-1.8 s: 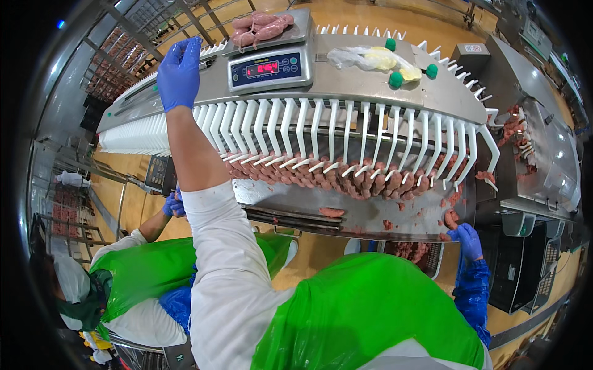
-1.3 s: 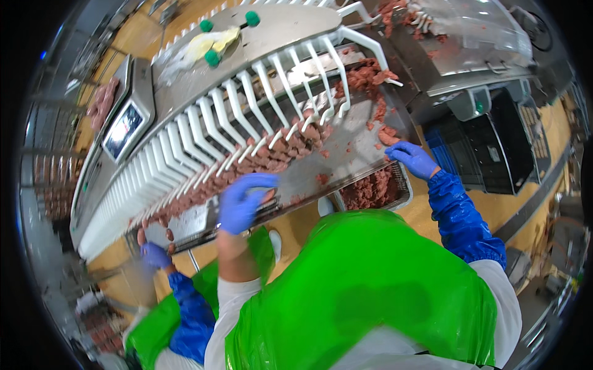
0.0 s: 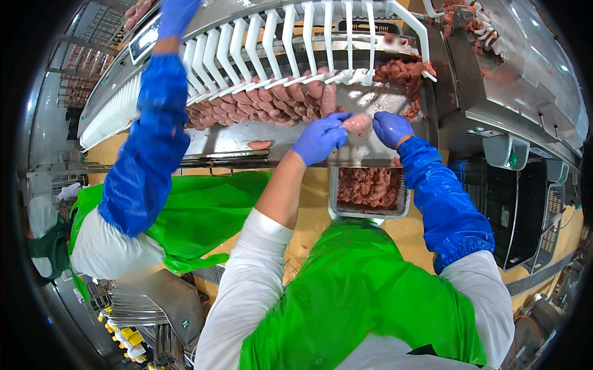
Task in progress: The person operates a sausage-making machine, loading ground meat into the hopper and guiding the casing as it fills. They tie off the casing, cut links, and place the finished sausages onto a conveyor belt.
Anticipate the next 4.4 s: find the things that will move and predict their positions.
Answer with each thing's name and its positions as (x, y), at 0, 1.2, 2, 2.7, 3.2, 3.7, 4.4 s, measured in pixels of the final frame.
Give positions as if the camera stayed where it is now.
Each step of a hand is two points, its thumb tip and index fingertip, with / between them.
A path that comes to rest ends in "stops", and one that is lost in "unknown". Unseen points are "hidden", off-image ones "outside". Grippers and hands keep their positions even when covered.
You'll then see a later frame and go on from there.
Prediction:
pink sausage end link: (357, 123) (320, 99) (333, 103) hidden hidden hidden hidden
left hand: (344, 132)/(348, 139) (334, 133)/(334, 121) (328, 154)/(333, 146) (421, 184)/(419, 178) (491, 152)/(473, 147) (482, 154)/(466, 151) (473, 157)/(461, 157)
right hand: (374, 121)/(377, 121) (336, 135)/(331, 141) (369, 93)/(339, 91) (490, 197)/(488, 187) (554, 185)/(555, 176) unknown

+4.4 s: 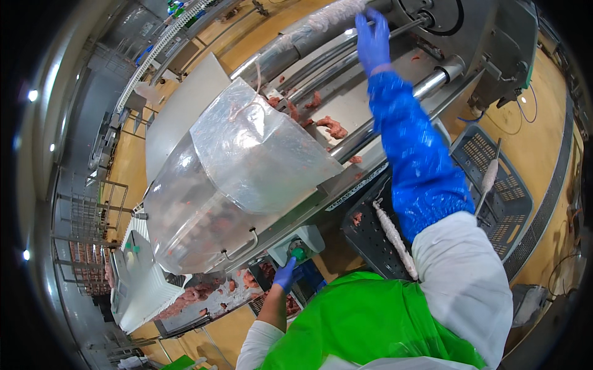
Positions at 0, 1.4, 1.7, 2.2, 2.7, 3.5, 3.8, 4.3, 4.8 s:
handful of ground meat scraps: (331, 127) (341, 131) (342, 129) (342, 125) (342, 150) (342, 188) (345, 192) (339, 245) (266, 317)
left hand: (293, 259)/(294, 259) (261, 280)/(265, 277) (260, 273)/(264, 269) (264, 290)/(270, 290) (322, 257)/(332, 252) (345, 197)/(360, 188) (344, 195)/(355, 182) (342, 220)/(354, 217) (263, 308)/(275, 297)
right hand: (359, 18)/(367, 13) (296, 117)/(291, 120) (299, 125)/(295, 125) (363, 160)/(369, 134) (322, 163)/(320, 158) (331, 181)/(326, 175) (341, 190)/(334, 180) (345, 247)/(338, 244) (304, 263)/(288, 268)

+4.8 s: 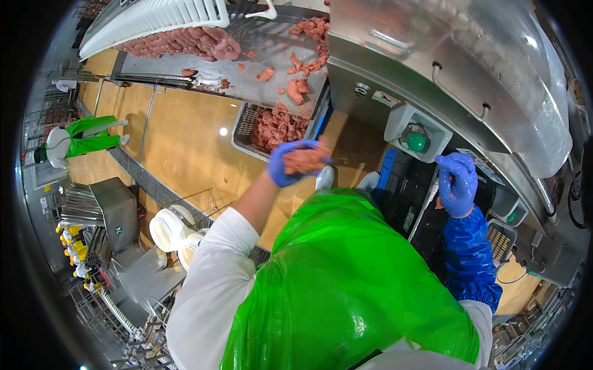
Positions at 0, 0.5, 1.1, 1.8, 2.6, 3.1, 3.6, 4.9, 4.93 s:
left hand: (298, 142)/(322, 145) (340, 136)/(343, 132) (376, 128)/(374, 127) (382, 127)/(372, 126) (384, 129)/(377, 129) (392, 135)/(372, 124) (332, 125)/(328, 118) outside outside
right hand: (444, 169)/(441, 159) (500, 207)/(499, 210) (504, 206)/(499, 214) (503, 206)/(505, 213) (504, 207)/(504, 216) (504, 205)/(504, 217) (486, 245)/(489, 241) (484, 247)/(480, 245) (483, 250)/(479, 248)

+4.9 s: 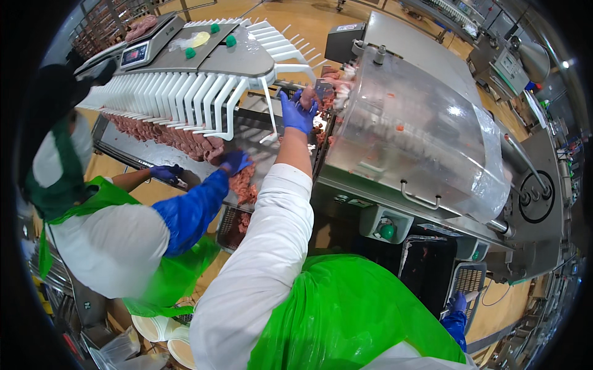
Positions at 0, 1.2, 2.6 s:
string of pink sausage links: (309, 96) (258, 160) (229, 150)
left hand: (281, 92)/(301, 90) (276, 213)/(275, 194) (223, 152)/(221, 155)
right hand: (460, 290)/(456, 290) (271, 211)/(273, 210) (407, 230)/(399, 239)

